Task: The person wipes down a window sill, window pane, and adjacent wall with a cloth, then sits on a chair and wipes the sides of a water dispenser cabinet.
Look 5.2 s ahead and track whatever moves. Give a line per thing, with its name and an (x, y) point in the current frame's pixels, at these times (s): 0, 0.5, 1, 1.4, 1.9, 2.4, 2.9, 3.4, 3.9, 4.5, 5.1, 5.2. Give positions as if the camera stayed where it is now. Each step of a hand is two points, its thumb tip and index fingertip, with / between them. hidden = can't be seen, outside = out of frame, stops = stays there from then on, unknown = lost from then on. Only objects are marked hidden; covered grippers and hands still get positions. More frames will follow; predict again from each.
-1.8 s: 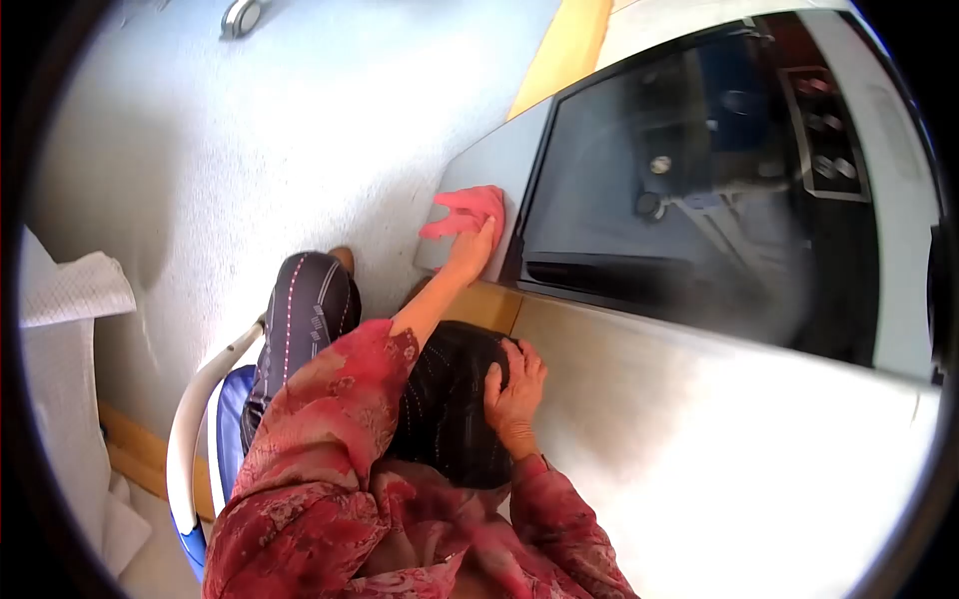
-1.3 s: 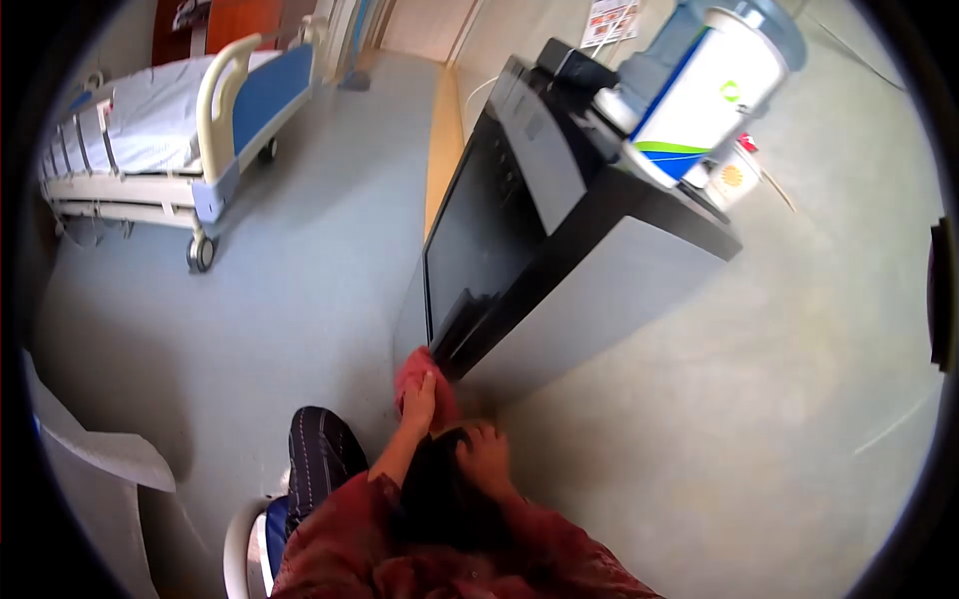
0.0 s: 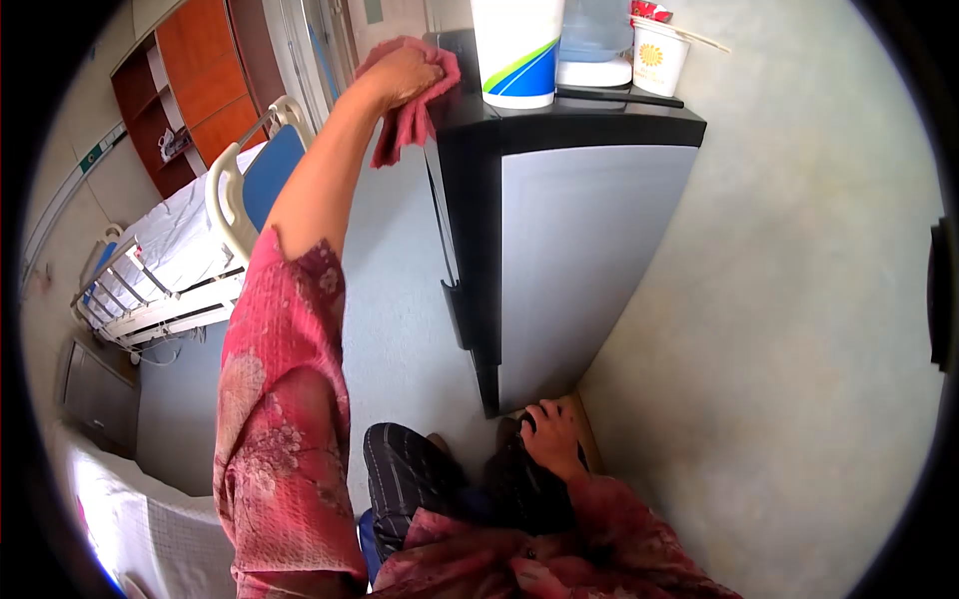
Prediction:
pinkish-red cleaning cloth: (415, 87) (428, 155) (451, 263) (518, 229) (671, 233) (599, 331) (529, 385) (545, 296) (496, 256) (492, 362) (601, 195) (630, 192)

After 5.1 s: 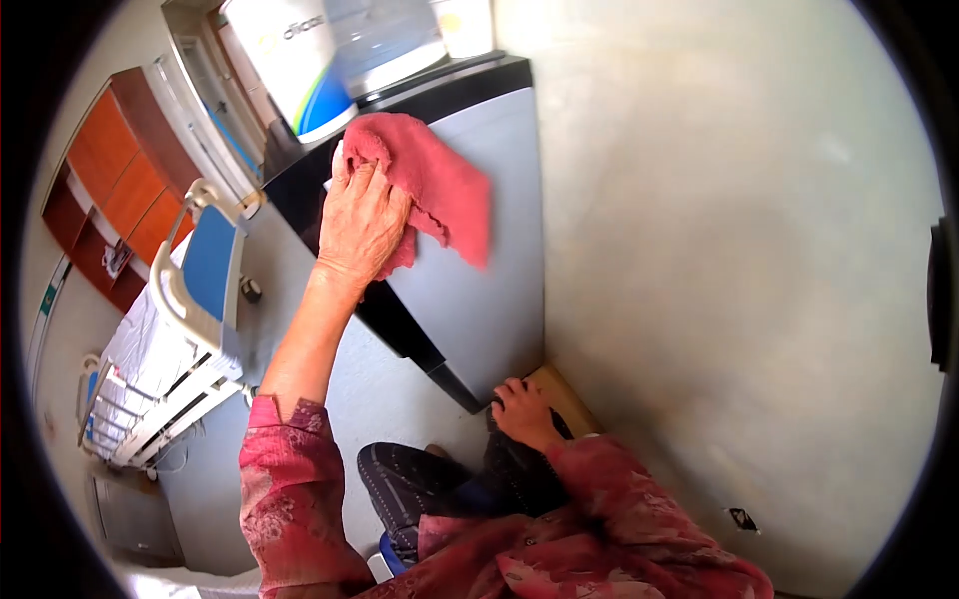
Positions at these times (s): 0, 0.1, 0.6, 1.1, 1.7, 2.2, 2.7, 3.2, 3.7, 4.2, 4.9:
pinkish-red cleaning cloth: (420, 180) (448, 165) (572, 147) (569, 271) (623, 365) (715, 108) (536, 346) outside (347, 559) (355, 597) outside
left hand: (396, 196)/(393, 186) (426, 180)/(422, 173) (545, 111)/(548, 100) (568, 273)/(569, 269) (624, 355)/(625, 347) (752, 179)/(745, 153) (524, 349)/(522, 322) outside (361, 568)/(356, 554) (379, 548)/(381, 549) outside
right hand: (497, 404)/(501, 391) (498, 404)/(502, 391) (503, 396)/(509, 383) (502, 395)/(507, 382) (497, 396)/(500, 389) (496, 408)/(500, 393) (462, 426)/(464, 415) (398, 465)/(386, 448) (418, 451)/(411, 435) (422, 446)/(416, 432) (430, 443)/(419, 426)

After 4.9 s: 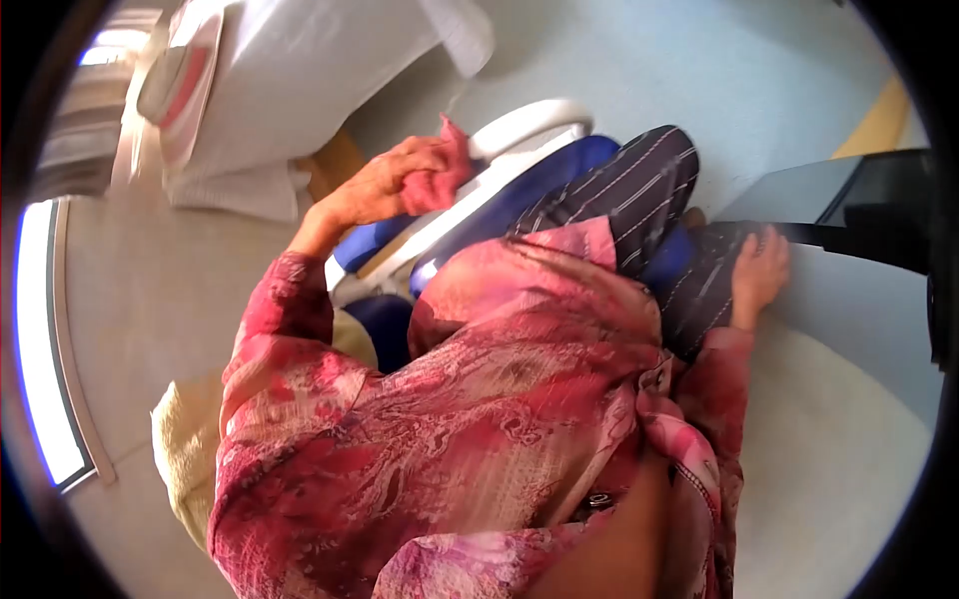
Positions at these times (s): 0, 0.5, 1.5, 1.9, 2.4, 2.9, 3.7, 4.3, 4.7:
pinkish-red cleaning cloth: (435, 172) (330, 241) (532, 164) (405, 244) (411, 235) (591, 103) (592, 130) (553, 113) (494, 147)
left hand: (417, 198)/(442, 175) (330, 258)/(345, 245) (511, 163)/(521, 173) (487, 186)/(497, 196) (506, 167)/(514, 178) (595, 103)/(591, 122) (617, 106)/(595, 132) (531, 145)/(565, 135) (480, 186)/(500, 159)
right hand: (754, 236)/(771, 224) (756, 239)/(774, 227) (741, 217)/(755, 205) (743, 223)/(758, 211) (750, 233)/(765, 222) (761, 240)/(775, 232) (774, 249)/(788, 247) (771, 261)/(789, 255) (771, 265)/(792, 259)

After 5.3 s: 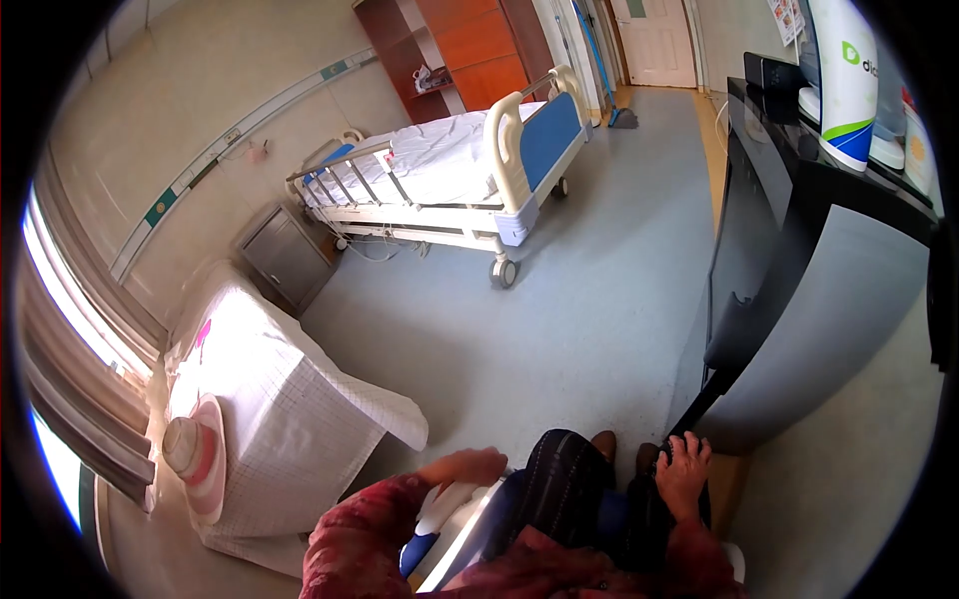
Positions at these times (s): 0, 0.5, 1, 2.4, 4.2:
pinkish-red cleaning cloth: (482, 467) (483, 476) (483, 483) (437, 525) (478, 498)
left hand: (501, 476)/(503, 462) (515, 476)/(513, 477) (502, 463)/(500, 480) (439, 552)/(441, 520) (496, 492)/(502, 490)

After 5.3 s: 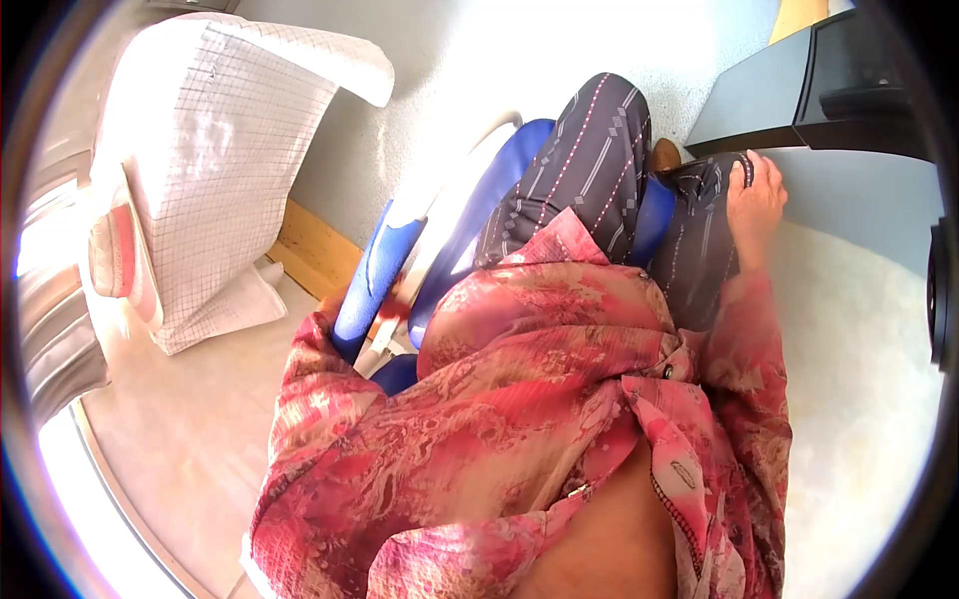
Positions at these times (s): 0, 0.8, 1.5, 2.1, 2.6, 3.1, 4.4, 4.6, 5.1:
pinkish-red cleaning cloth: (384, 326) (473, 148) (520, 122) (468, 193) (853, 102) hidden hidden hidden (878, 290)
left hand: (419, 239)/(427, 214) (478, 170)/(485, 125) (541, 119)/(536, 137) (514, 126)/(525, 164) (880, 118)/(839, 35) unknown
right hand: (739, 165)/(752, 150) (757, 178)/(773, 166) (759, 178)/(774, 169) (763, 192)/(774, 190) (782, 235)/(800, 229) (805, 276)/(826, 271) (810, 266)/(821, 264) (811, 267)/(821, 267) (806, 260)/(815, 259)

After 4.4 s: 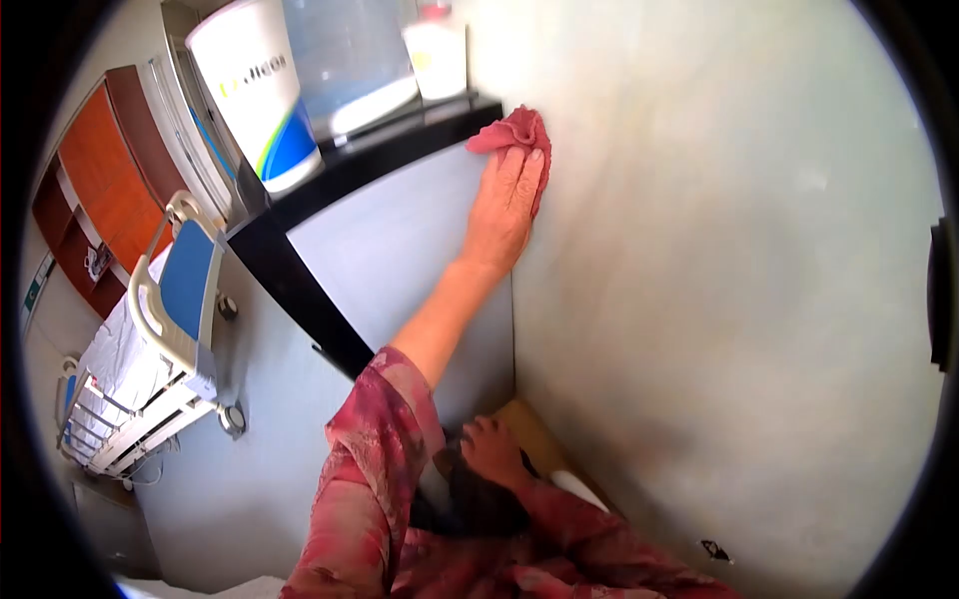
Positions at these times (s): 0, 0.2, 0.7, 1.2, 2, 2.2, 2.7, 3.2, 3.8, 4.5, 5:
pinkish-red cleaning cloth: (517, 145) (517, 213) (518, 325) (425, 298) (392, 453) (403, 451) (419, 466) (607, 170) (574, 48) (563, 425) (587, 350)
left hand: (523, 192)/(538, 151) (516, 251)/(533, 224) (511, 346)/(523, 330) (430, 328)/(439, 303) (392, 452)/(385, 440) (396, 455)/(394, 444) (377, 459)/(392, 453) (382, 460)/(389, 449) (380, 460)/(386, 450) (376, 461)/(383, 451) (389, 458)/(396, 449)
right hand: (466, 441)/(468, 426) (469, 439)/(472, 425) (469, 435)/(473, 422) (450, 442)/(453, 429) (440, 452)/(440, 434) (416, 471)/(408, 441) (419, 450)/(415, 433) (581, 240)/(560, 216) (580, 137)/(548, 106) (564, 444)/(561, 435) (589, 413)/(584, 402)

